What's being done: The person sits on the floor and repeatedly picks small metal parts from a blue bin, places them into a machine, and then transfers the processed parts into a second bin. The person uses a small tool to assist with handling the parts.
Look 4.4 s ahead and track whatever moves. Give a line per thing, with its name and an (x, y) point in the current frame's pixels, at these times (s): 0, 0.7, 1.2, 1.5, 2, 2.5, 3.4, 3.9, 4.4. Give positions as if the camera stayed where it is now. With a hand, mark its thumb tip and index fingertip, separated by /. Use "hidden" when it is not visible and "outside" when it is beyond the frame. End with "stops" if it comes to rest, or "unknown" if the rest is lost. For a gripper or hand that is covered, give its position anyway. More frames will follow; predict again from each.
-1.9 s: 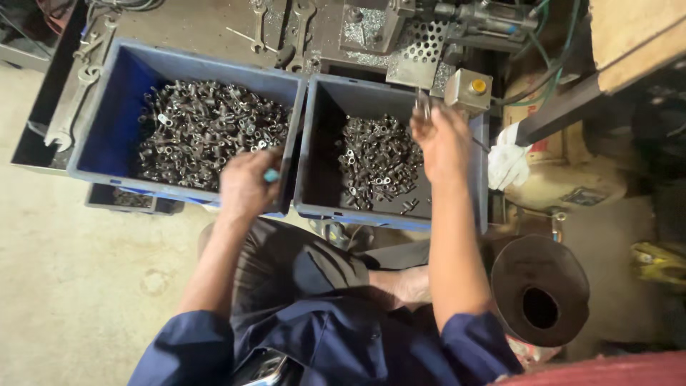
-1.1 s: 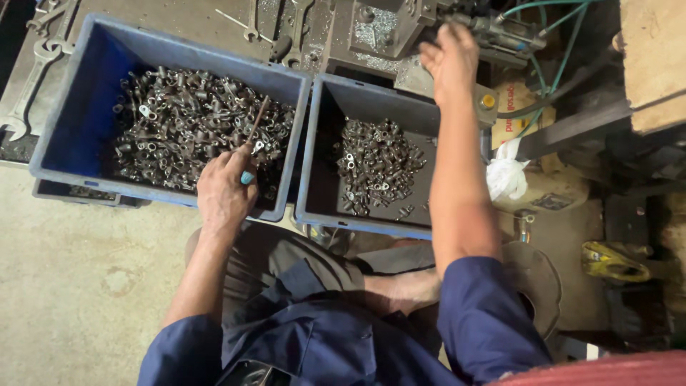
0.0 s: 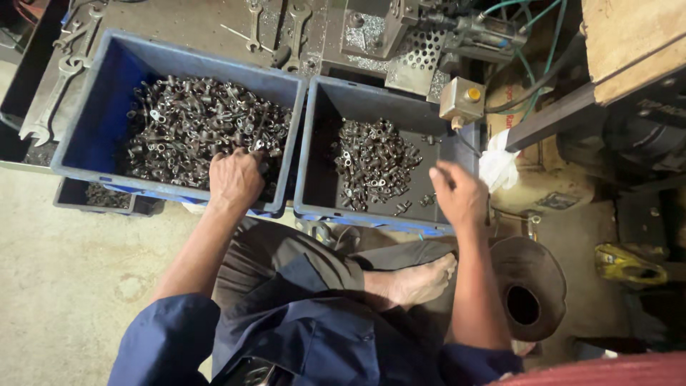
metal file with teal handle: (258, 139) (264, 140) (259, 139) (261, 133) (354, 167) (393, 181) (401, 105) (405, 63) (226, 139)
small metal rocker part: hidden hidden hidden hidden (352, 195) (386, 202) (472, 177) (468, 180) (435, 58)
left hand: (249, 169)/(259, 160) (254, 172)/(259, 166) (262, 171)/(261, 159) (271, 163)/(264, 153) (336, 214)/(349, 186) (364, 226)/(386, 194) unknown
right hand: (435, 169)/(441, 161) (474, 160)/(481, 141) (404, 199)/(408, 186) (427, 182)/(432, 162) (374, 202)/(369, 179) (390, 201)/(388, 191) (474, 183)/(483, 179) (478, 183)/(481, 181) (442, 59)/(444, 54)

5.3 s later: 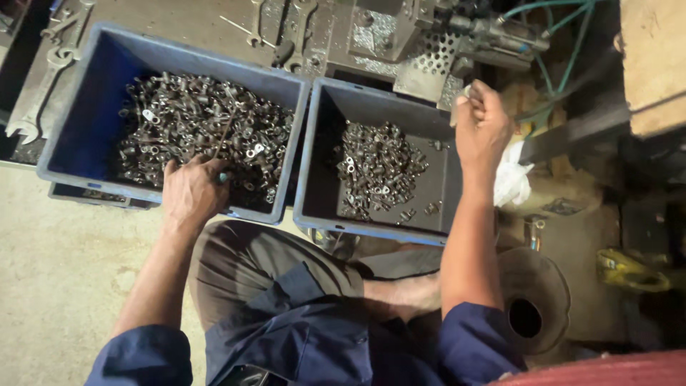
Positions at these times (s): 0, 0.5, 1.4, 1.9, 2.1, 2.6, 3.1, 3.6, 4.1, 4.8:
metal file with teal handle: (224, 145) (219, 147) (200, 136) (201, 135) (203, 137) (323, 166) (402, 204) (409, 122) (456, 28) (424, 24)
small metal rocker part: hidden hidden hidden hidden hidden (340, 202) (387, 224) (464, 205) (448, 200) (443, 207)
left hand: (225, 179)/(228, 165) (219, 175)/(220, 176) (209, 164)/(202, 173) (216, 162)/(207, 170) (215, 168)/(211, 168) (326, 202)/(326, 200) (366, 240)/(381, 221) (382, 154)/(393, 126) (441, 22)/(443, 17) (418, 42)/(415, 37)
right hand: (465, 99)/(475, 83) (466, 134)/(496, 103) (448, 217)/(461, 204) (449, 217)/(461, 204) (450, 217)/(462, 203) (368, 215)/(370, 192) (402, 217)/(388, 208) (471, 213)/(470, 199) (442, 204)/(445, 193) (435, 210)/(443, 193)

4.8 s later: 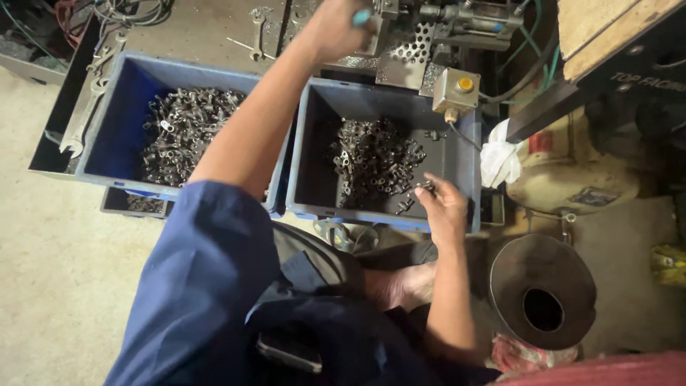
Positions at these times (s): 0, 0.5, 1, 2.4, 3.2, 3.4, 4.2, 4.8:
metal file with teal handle: (375, 13) (211, 139) (204, 136) (204, 131) (211, 137) (210, 139) (316, 136) (266, 123)
small metal rocker part: (426, 188) (405, 143) (405, 39) (396, 17) hidden hidden hidden hidden
small metal rocker part: hidden hidden hidden hidden hidden hidden (334, 190) (414, 209)
left hand: (372, 30)/(370, 26) (211, 156)/(214, 142) (205, 162)/(205, 150) (208, 159)/(207, 150) (213, 170)/(219, 166) (215, 172)/(217, 164) (324, 179)/(321, 172) (288, 164)/(286, 160)
right hand: (417, 191)/(424, 174) (404, 132)/(408, 129) (412, 23)/(413, 23) (405, 7)/(406, 8) (441, 111)/(467, 88) (463, 142)/(473, 130) (333, 201)/(335, 176) (420, 208)/(422, 195)

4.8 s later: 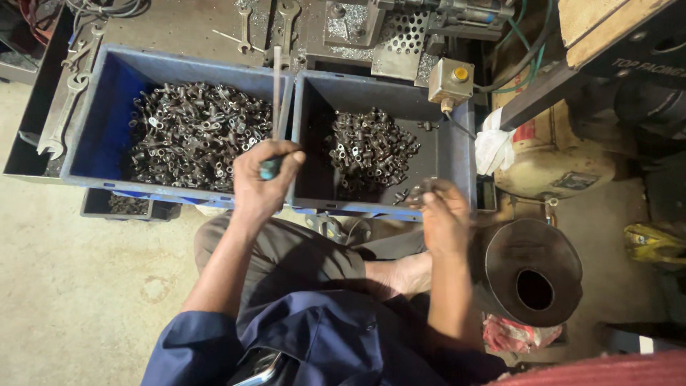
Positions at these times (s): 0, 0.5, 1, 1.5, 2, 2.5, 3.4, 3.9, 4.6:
metal file with teal handle: (275, 115) (316, 130) (334, 156) (335, 156) (401, 12) (399, 12) (190, 120) (184, 122) (191, 121)
small metal rocker part: (420, 196) (467, 173) (474, 169) (488, 175) (461, 166) (462, 167) (405, 12) hidden hidden
left hand: (299, 156)/(296, 152) (318, 170)/(324, 151) (329, 186)/(333, 155) (331, 174)/(337, 156) (383, 20)/(386, 3) (387, 33)/(386, 24) (191, 148)/(195, 143) (185, 146)/(192, 146) (201, 145)/(195, 143)
right hand: (426, 195)/(427, 182) (465, 178)/(475, 165) (472, 175)/(482, 172) (483, 178)/(492, 173) (461, 176)/(467, 171) (463, 177)/(469, 171) outside (405, 44)/(418, 17) (383, 106)/(426, 42)

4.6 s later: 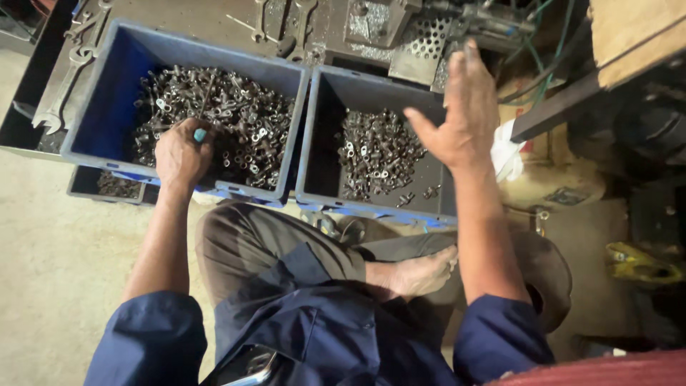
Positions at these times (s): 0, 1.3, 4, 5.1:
metal file with teal handle: (205, 106) (379, 157) hidden (194, 114)
small metal rocker part: hidden (373, 180) (478, 171) (427, 12)
left hand: (213, 132)/(206, 129) (356, 201)/(368, 177) unknown
right hand: (406, 109)/(461, 50) (383, 172)/(376, 166) (478, 180)/(485, 176) outside

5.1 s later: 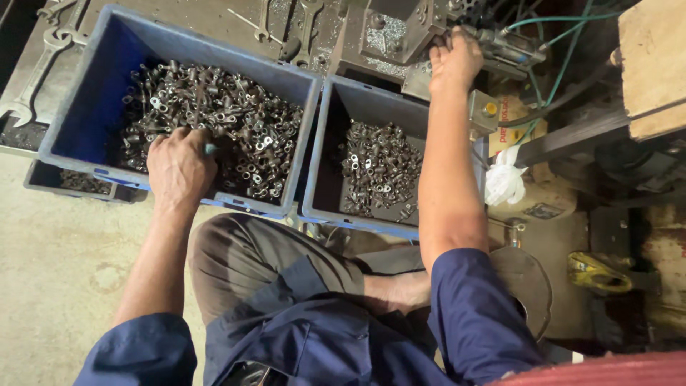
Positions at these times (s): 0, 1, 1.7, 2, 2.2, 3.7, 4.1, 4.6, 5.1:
metal file with teal handle: (200, 120) (196, 113) (204, 111) (382, 178) (415, 191) (365, 156) (388, 124) (333, 119) (281, 114)
small metal rocker part: hidden hidden hidden (380, 200) (399, 213) (494, 195) (487, 198) stops
left hand: (202, 151)/(205, 142) (211, 144)/(199, 141) (227, 141)/(221, 131) (365, 210)/(371, 192) (396, 227)/(407, 206) (348, 190)/(359, 164) (380, 136)/(379, 124) unknown
right hand: (455, 16)/(458, 14) (457, 169)/(488, 144) (447, 208)/(461, 194) (399, 212)/(406, 186) (402, 208)/(402, 195) (500, 198)/(506, 198) (491, 202)/(498, 200) stops

